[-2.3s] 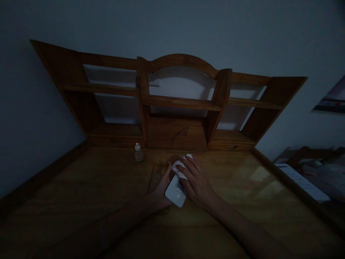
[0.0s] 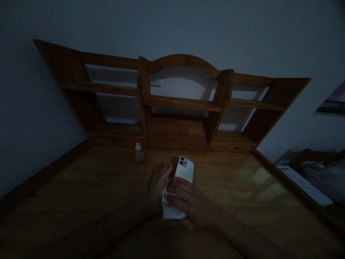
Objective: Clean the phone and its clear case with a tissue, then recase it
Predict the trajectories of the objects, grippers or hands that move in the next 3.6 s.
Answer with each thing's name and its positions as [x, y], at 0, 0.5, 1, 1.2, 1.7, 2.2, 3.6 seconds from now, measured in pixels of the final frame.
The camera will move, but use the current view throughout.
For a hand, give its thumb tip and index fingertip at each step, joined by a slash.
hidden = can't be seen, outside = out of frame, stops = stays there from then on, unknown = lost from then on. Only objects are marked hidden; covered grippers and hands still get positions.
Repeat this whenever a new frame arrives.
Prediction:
white tissue: [172, 205] [173, 202] [176, 200] [177, 197] [178, 193] [172, 194] [183, 202]
left hand: [175, 165]/[183, 180] [177, 171]/[179, 180] [177, 170]/[179, 178] [178, 170]/[178, 178] [177, 171]/[179, 175] [172, 175]/[175, 175] [178, 170]/[182, 176]
right hand: [175, 217]/[165, 201] [177, 214]/[168, 201] [179, 213]/[170, 200] [181, 209]/[171, 200] [183, 204]/[172, 198] [178, 204]/[166, 189] [186, 213]/[177, 201]

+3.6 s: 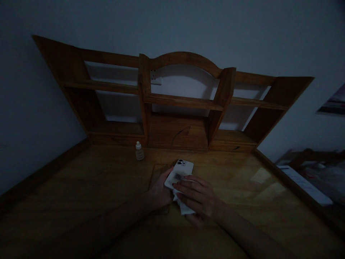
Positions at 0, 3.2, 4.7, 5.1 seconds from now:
white smartphone: [180, 177] [185, 179] [186, 173] [182, 171]
white tissue: [184, 201] [194, 169] [193, 163] [194, 168]
left hand: [179, 169]/[183, 175] [188, 178]/[191, 178] [185, 172]/[193, 172] [180, 167]/[191, 169]
right hand: [186, 212]/[178, 200] [197, 171]/[190, 159] [195, 168]/[189, 164] [195, 169]/[192, 172]

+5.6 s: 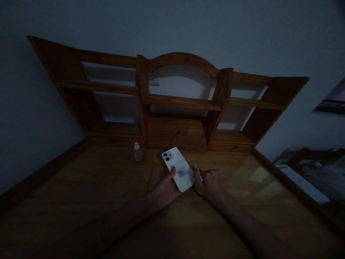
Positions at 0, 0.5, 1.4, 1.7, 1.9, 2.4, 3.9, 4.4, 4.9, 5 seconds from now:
white smartphone: [178, 169] [177, 169] [187, 176] [187, 177] [188, 178] [188, 178] [185, 184] [185, 182] stops
white tissue: [197, 173] [193, 177] [195, 167] [196, 160] [197, 159] [197, 159] [193, 163] [191, 162] [190, 164] [189, 165]
left hand: [177, 166]/[188, 167] [176, 166]/[186, 167] [184, 172]/[192, 178] [185, 177]/[189, 174] [188, 183]/[191, 176] [188, 181]/[191, 176] [188, 179]/[191, 177] unknown
right hand: [195, 171]/[197, 176] [190, 179]/[193, 189] [196, 169]/[196, 178] [197, 166]/[193, 166] [197, 166]/[193, 158] [196, 166]/[193, 159] [196, 168]/[190, 157] [193, 171]/[186, 161] [191, 174]/[183, 163] [190, 175]/[182, 164]

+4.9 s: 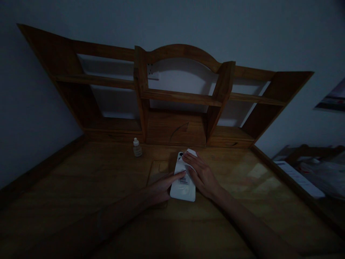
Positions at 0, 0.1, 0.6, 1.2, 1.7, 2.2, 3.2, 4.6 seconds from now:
white tissue: [189, 160] [188, 160] [185, 163] [184, 165] [192, 160] [191, 158] [189, 161] [185, 171]
left hand: [186, 173]/[189, 170] [186, 173]/[189, 169] [186, 173]/[190, 172] [186, 173]/[189, 170] [188, 177]/[191, 173] [188, 177]/[191, 175] [188, 177]/[191, 173] [179, 160]/[192, 164]
right hand: [190, 169]/[182, 159] [189, 170]/[181, 160] [188, 172]/[180, 162] [188, 173]/[179, 165] [192, 167]/[186, 157] [192, 168]/[185, 156] [191, 171]/[182, 163] [187, 181]/[177, 176]

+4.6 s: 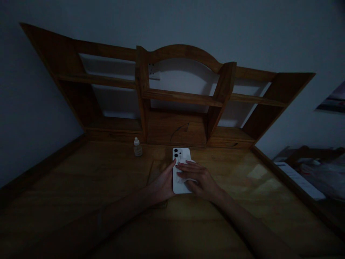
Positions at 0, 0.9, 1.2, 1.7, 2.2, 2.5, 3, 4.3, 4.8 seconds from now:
white tissue: [185, 171] [188, 189] [191, 189] [192, 173] [192, 163] [192, 157] [192, 158] [193, 157] [187, 159]
left hand: [179, 160]/[192, 164] [178, 161]/[191, 167] [181, 165]/[191, 170] [184, 173]/[190, 175] [186, 184]/[189, 170] [188, 185]/[190, 172] [188, 184]/[190, 172] [187, 183]/[190, 170] [178, 161]/[190, 162]
right hand: [188, 181]/[177, 176] [187, 184]/[188, 197] [189, 182]/[189, 194] [196, 171]/[191, 178] unknown

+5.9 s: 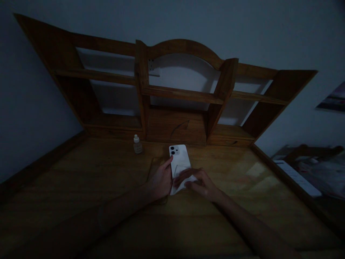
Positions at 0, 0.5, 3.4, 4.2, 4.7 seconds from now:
white tissue: [182, 181] [192, 186] [122, 169] stops
right hand: [186, 183]/[177, 186] [191, 183]/[190, 193] [170, 143]/[175, 127] [205, 156]/[205, 147] [200, 157]/[197, 154]

